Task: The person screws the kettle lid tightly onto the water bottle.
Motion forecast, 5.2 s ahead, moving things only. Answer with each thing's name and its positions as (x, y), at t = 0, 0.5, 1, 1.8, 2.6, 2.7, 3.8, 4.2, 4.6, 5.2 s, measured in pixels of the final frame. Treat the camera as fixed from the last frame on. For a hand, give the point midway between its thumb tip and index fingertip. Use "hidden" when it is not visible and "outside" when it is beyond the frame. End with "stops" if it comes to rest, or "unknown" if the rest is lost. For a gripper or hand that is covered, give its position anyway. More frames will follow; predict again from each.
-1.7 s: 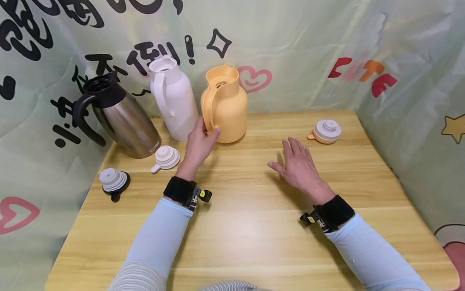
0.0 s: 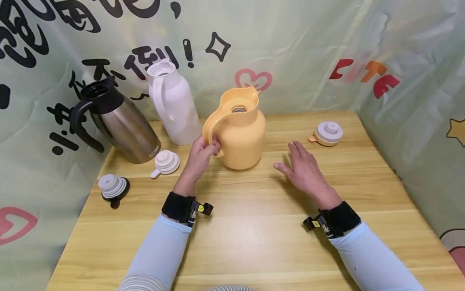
orange thermos jug: (240, 132) (247, 140) (253, 141) stops
orange and white screw lid: (328, 133) (328, 133) (328, 133) (327, 132) (311, 134) (309, 135) (302, 112) (297, 105) (294, 105) (258, 94)
left hand: (220, 146) (222, 152) (231, 158) (238, 150) stops

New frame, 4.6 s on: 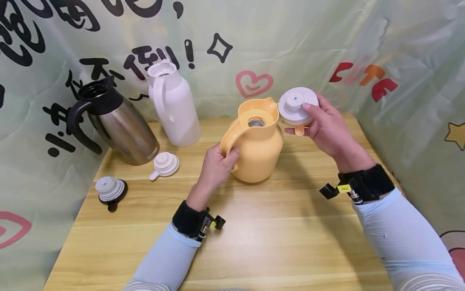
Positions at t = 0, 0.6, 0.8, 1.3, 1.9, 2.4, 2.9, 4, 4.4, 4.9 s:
orange and white screw lid: (298, 107) (263, 97) (258, 103) (257, 108) (257, 109) (258, 108) (259, 106) (259, 111) stops
left hand: (240, 153) (240, 153) (240, 153) (240, 153) (241, 154) (240, 154) (240, 155) (254, 160) stops
right hand: (306, 98) (267, 99) (261, 105) (256, 112) (257, 102) (256, 104) (259, 105) (261, 113) (258, 113) (255, 105)

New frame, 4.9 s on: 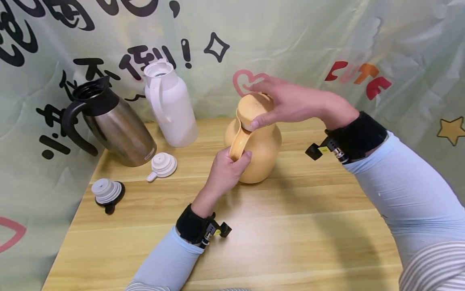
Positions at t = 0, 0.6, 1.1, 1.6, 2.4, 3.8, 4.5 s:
right hand: (253, 105) (256, 107) (257, 108) (258, 103) (257, 109) (248, 114) (249, 110)

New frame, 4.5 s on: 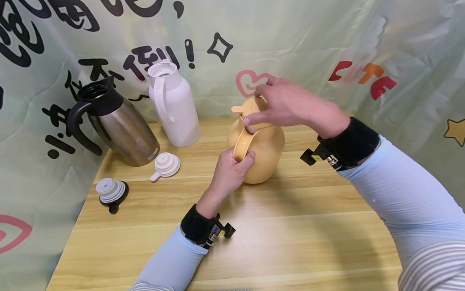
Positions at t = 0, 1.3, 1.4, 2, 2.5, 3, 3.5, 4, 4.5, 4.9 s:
right hand: (252, 110) (257, 103) (254, 102) (249, 112) (263, 111) (267, 116) (263, 108) (254, 114) (257, 113) (259, 113)

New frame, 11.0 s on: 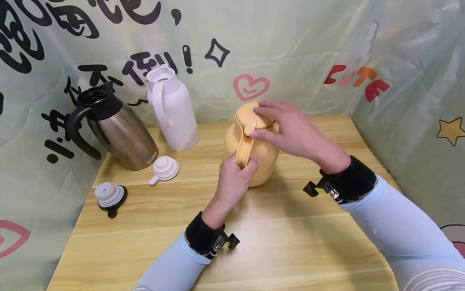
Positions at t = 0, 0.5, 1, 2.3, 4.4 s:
orange thermos jug: (252, 147) (254, 146) (254, 145) (287, 137) (338, 113)
orange and white screw lid: (254, 115) (257, 114) (258, 114) (297, 104) (359, 81)
left hand: (259, 163) (269, 165) (254, 172) (257, 190) (254, 208)
right hand: (257, 122) (272, 131) (262, 148) (312, 137) (371, 109)

